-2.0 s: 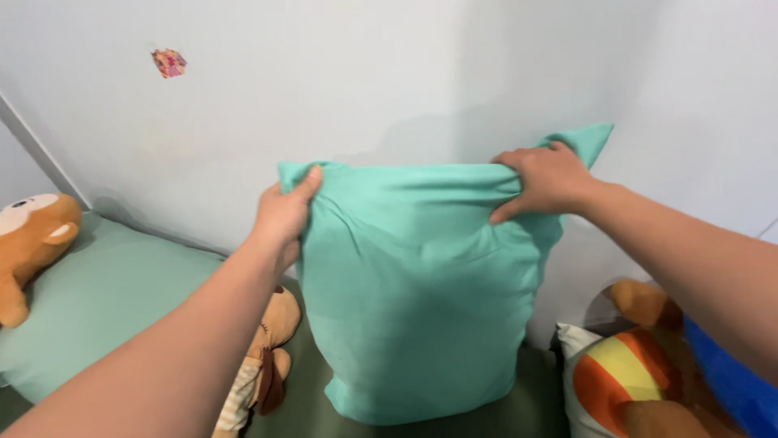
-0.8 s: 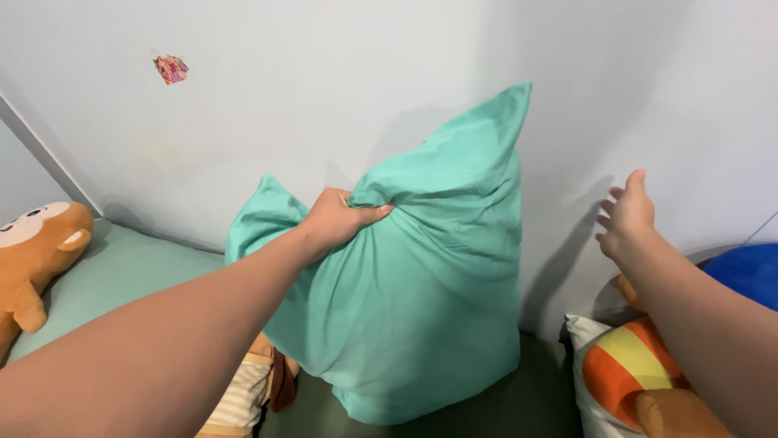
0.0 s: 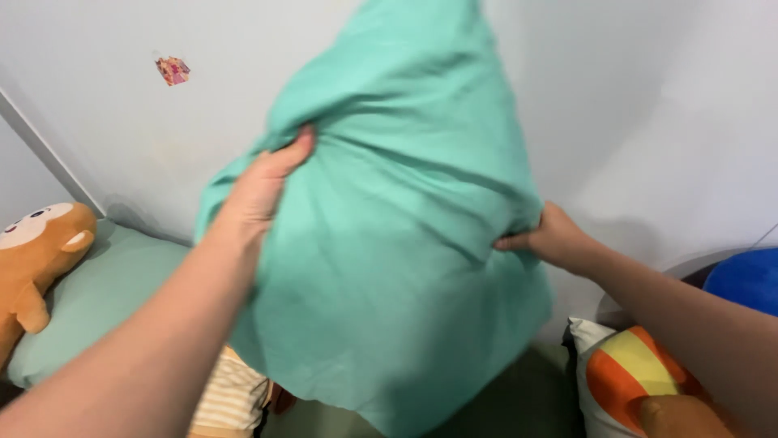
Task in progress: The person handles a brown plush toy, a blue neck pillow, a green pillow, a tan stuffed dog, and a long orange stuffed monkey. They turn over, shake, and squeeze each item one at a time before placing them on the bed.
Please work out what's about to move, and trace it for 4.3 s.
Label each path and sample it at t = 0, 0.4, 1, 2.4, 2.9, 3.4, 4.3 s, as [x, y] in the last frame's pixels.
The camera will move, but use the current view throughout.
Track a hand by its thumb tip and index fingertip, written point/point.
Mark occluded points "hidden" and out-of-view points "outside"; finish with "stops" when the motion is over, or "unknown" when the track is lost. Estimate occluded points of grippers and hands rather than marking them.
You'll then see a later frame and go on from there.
bright mint green pillow: [389, 231] [395, 301] [411, 327] [405, 335] [413, 336] [413, 338] [398, 219]
left hand: [315, 133]/[339, 127] [262, 264]/[248, 258] [358, 343]/[360, 270] [344, 330]/[341, 295] [349, 331]/[353, 299] [371, 357]/[372, 275] [307, 173]/[333, 185]
right hand: [499, 247]/[502, 212] [453, 277]/[442, 253] [437, 356]/[423, 285] [494, 329]/[478, 260] [472, 363]/[445, 287] [514, 305]/[511, 291] [521, 247]/[507, 272]

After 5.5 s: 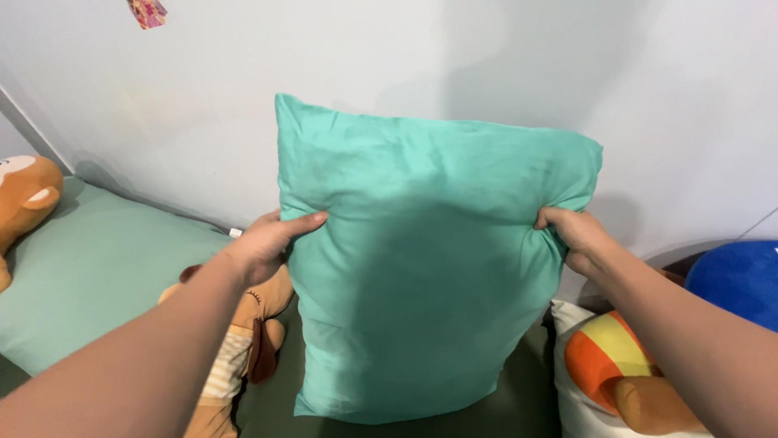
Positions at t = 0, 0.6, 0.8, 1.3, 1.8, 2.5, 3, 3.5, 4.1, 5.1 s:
bright mint green pillow: [419, 262] [424, 271] [414, 271] [416, 284] [419, 290] [409, 269] [385, 220] [373, 328] [400, 320] [400, 323]
left hand: [327, 208]/[322, 207] [359, 202]/[355, 200] [346, 198]/[349, 209] [345, 212]/[351, 225] [352, 221]/[349, 231] [350, 274]/[307, 237] [355, 173]/[337, 164] [432, 303]/[424, 279] [320, 316]/[320, 285] [328, 325]/[329, 282]
right hand: [535, 217]/[528, 212] [526, 203]/[525, 212] [540, 191]/[583, 187] [485, 191]/[495, 166] [435, 242]/[432, 202] [484, 228]/[491, 225] [505, 187]/[548, 152] [458, 308]/[443, 250] [458, 308]/[449, 242] [410, 333]/[389, 264]

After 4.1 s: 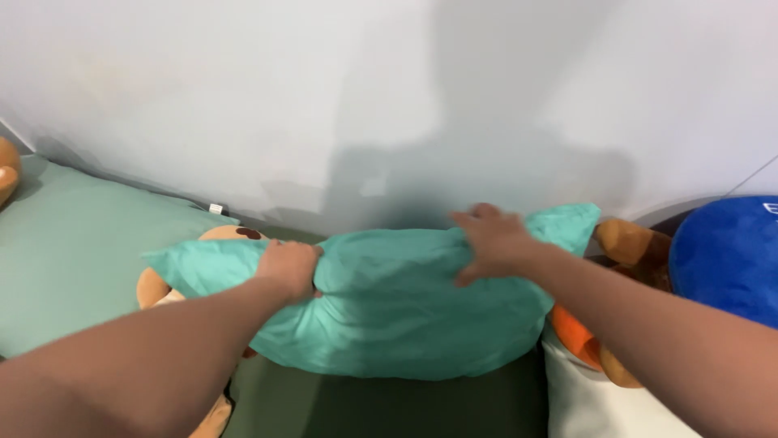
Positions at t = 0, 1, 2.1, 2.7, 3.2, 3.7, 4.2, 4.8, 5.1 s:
bright mint green pillow: [401, 298] [402, 301] [419, 194] [403, 187] [379, 230] [384, 244] [390, 257] [374, 254] [360, 246]
left hand: [317, 295]/[316, 262] [326, 305]/[325, 259] [425, 83]/outside [375, 99]/[343, 75] [430, 187]/[415, 149] [305, 216]/[293, 177] [332, 219]/[323, 202] [318, 232]/[310, 171] [297, 235]/[297, 194]
right hand: [463, 285]/[453, 215] [412, 312]/[388, 240] [433, 96]/[428, 78] [508, 120]/[489, 127] [515, 120]/[551, 46] [433, 200]/[430, 134] [459, 218]/[464, 151] [475, 239]/[484, 199] [458, 253]/[473, 214]

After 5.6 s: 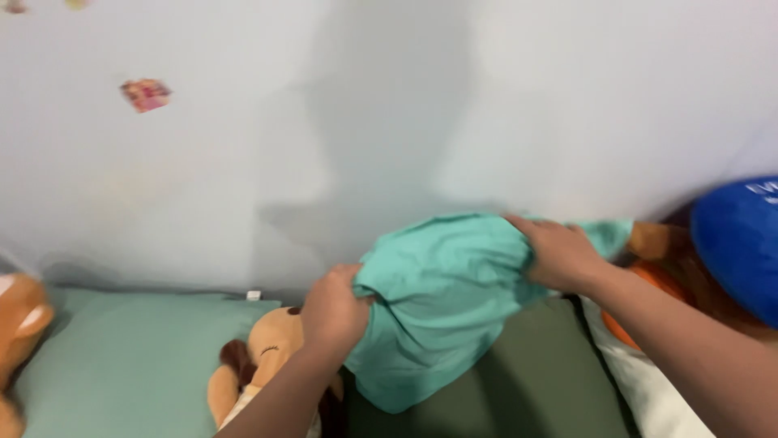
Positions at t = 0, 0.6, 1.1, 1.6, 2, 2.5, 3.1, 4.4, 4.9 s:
bright mint green pillow: [438, 304] [470, 290] [466, 300] [466, 288] [444, 298] [450, 279] [455, 268] [461, 222] [510, 170]
left hand: [372, 296]/[369, 269] [412, 276]/[414, 255] [478, 275]/[449, 229] [476, 212]/[465, 203] [439, 219]/[428, 207] [276, 269]/[228, 276] [350, 250]/[375, 251] [414, 87]/[419, 107] [441, 209]/[387, 204]
right hand: [532, 273]/[506, 215] [536, 260]/[522, 212] [518, 224]/[499, 208] [533, 164]/[501, 177] [493, 242]/[474, 203] [559, 195]/[550, 202] [524, 195]/[507, 205] [523, 190]/[500, 193] [598, 70]/[538, 93]

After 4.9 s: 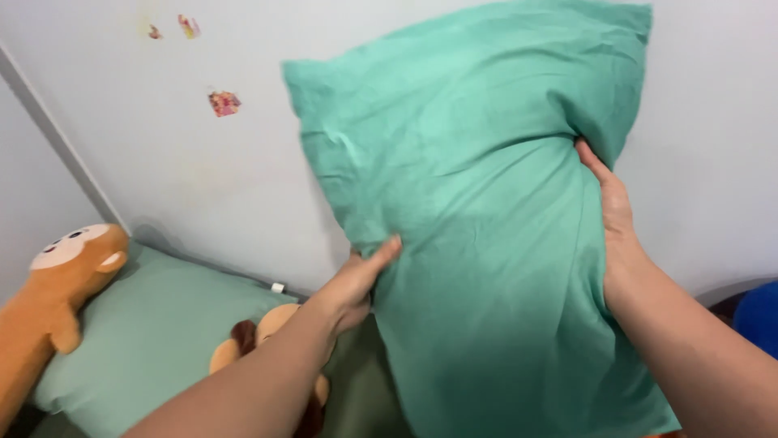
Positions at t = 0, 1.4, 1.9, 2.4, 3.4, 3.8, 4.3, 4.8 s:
bright mint green pillow: [486, 225] [435, 236] [442, 260] [446, 266] [424, 263] [433, 248] [438, 317] [478, 271]
left hand: [404, 246]/[374, 236] [355, 153]/[395, 175] [327, 203]/[328, 230] [429, 205]/[372, 219] [394, 209]/[400, 193] [431, 166]/[392, 148] [419, 252]/[389, 228] [377, 263]/[351, 274]
right hand: [581, 141]/[529, 157] [505, 201]/[474, 212] [503, 176]/[488, 193] [448, 199]/[446, 206] [501, 180]/[492, 193] [469, 177]/[424, 189] [486, 289]/[473, 281] [529, 219]/[503, 212]

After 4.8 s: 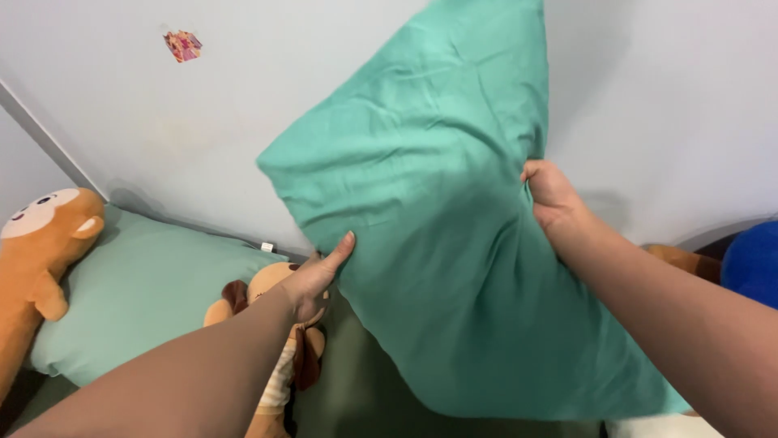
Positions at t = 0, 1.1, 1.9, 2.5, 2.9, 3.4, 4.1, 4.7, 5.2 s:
bright mint green pillow: [462, 237] [409, 225] [387, 223] [383, 218] [385, 207] [381, 199] [413, 276] [431, 347] [413, 344]
left hand: [355, 235]/[330, 245] [354, 121]/[388, 131] [335, 145]/[363, 155] [332, 140]/[357, 153] [305, 122]/[333, 131] [256, 143]/[292, 162] [369, 318]/[377, 320] [365, 365]/[346, 331] [452, 359]/[450, 320]
right hand: [515, 180]/[488, 173] [413, 134]/[438, 67] [397, 220]/[406, 159] [423, 237]/[437, 169] [473, 247]/[497, 223] [457, 160]/[451, 164] [400, 169]/[422, 147] [461, 294]/[467, 262] [453, 332]/[459, 303]

